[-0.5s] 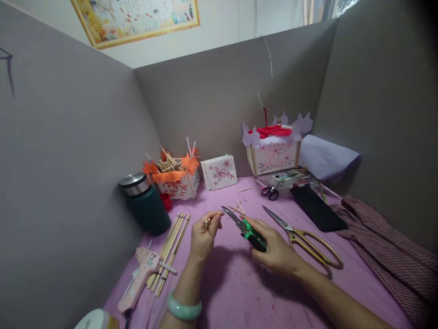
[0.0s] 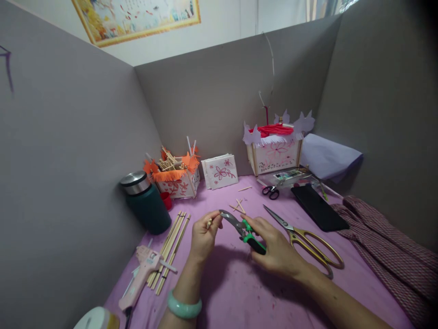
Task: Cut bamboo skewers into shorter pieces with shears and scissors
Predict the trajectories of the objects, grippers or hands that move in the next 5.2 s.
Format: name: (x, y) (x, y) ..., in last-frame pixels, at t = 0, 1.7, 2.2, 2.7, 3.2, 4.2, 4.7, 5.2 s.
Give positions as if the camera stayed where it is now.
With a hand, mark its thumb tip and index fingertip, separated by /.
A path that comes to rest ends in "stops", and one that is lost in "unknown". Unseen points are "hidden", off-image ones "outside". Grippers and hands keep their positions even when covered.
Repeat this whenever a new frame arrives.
green-handled pruning shears: (244, 232) hidden (258, 202) (247, 200) (251, 203) stops
bunch of bamboo skewers: (209, 224) (195, 216) (202, 214) (207, 219) (225, 231) (229, 225) (230, 223) (231, 221)
left hand: (221, 216)/(224, 216) (207, 208)/(206, 212) (213, 210)/(215, 213) (217, 212)/(219, 213) (233, 222)/(234, 219) (233, 219)/(234, 220) stops

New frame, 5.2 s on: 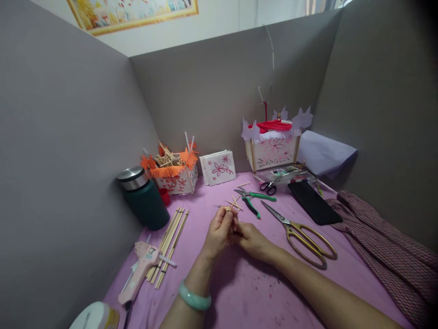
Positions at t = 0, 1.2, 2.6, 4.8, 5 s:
bunch of bamboo skewers: (230, 216) (229, 222) (229, 221) (233, 223) (232, 228)
left hand: (232, 211)/(236, 215) (228, 213)/(235, 224) (228, 210)/(233, 226) unknown

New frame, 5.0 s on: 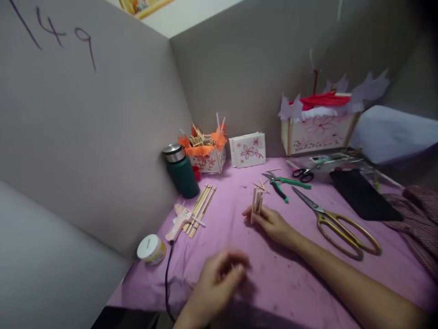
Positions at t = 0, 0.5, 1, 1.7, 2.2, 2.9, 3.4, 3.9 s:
bunch of bamboo skewers: (257, 204) (261, 201) (256, 197) (253, 202) (249, 194) (240, 208) stops
short bamboo offcuts: (261, 186) (261, 186) (261, 186) (261, 186) (261, 186) (252, 187) (244, 186) (253, 173)
left hand: (244, 271)/(248, 267) (264, 185)/(267, 199) (253, 189)/(262, 202) (255, 191)/(258, 204) (262, 192)/(263, 198) (236, 185)/(238, 189) (231, 184)/(233, 188) (235, 184)/(237, 188)
right hand: (252, 213)/(247, 215) (254, 209)/(249, 216) (255, 206)/(250, 210) (251, 214)/(252, 218) (251, 215)/(246, 215) (263, 191)/(262, 190) (248, 190)/(253, 186) (253, 175)/(256, 171)

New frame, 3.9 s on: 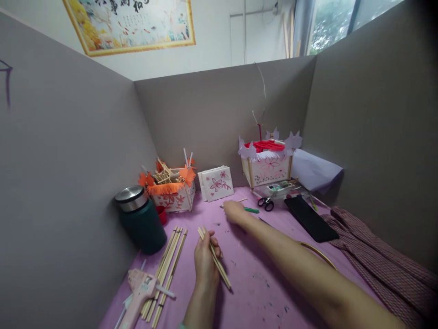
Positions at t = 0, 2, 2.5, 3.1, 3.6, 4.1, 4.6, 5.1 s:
green-handled pruning shears: (248, 210) (268, 237) (244, 240) (245, 243) stops
short bamboo offcuts: (225, 207) (235, 202) stops
right hand: (225, 209)/(227, 205) (258, 244)/(241, 228) (250, 251)/(239, 225) (249, 252)/(241, 228) (249, 252)/(241, 233) (247, 254)/(242, 240) (247, 250)/(242, 235) (247, 253)/(242, 236)

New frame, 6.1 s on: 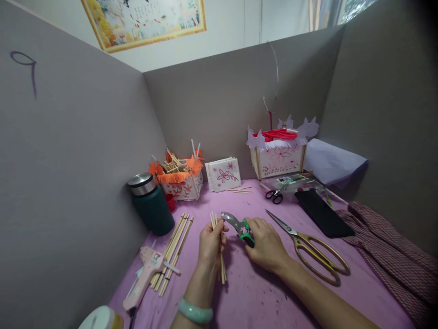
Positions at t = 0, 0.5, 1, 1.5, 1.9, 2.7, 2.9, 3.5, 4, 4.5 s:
green-handled pruning shears: (244, 230) (243, 230) (242, 230) (243, 230) (244, 231) (250, 227) (245, 231) (266, 222) (262, 223) (248, 227)
bunch of bamboo skewers: (220, 249) (220, 250) (221, 250) (220, 248) (221, 250) (217, 245) (219, 244) (222, 237) (227, 264) (222, 253)
single bamboo skewer: hidden hidden hidden hidden hidden (219, 238) (231, 244) (234, 218) (233, 250) (221, 242)
left hand: (225, 218)/(224, 225) (225, 219)/(225, 228) (226, 220)/(225, 227) (225, 219)/(224, 225) (226, 219)/(226, 226) (221, 217)/(220, 215) (221, 218)/(220, 213) (220, 217)/(220, 211) (242, 236)/(250, 237) (229, 224)/(229, 216)
right hand: (249, 240)/(244, 224) (248, 240)/(245, 230) (249, 242)/(244, 229) (250, 241)/(245, 228) (251, 240)/(248, 233) (242, 237)/(243, 230) (238, 243)/(237, 233) (254, 220)/(257, 217) (255, 234)/(253, 229) (250, 236)/(249, 229)

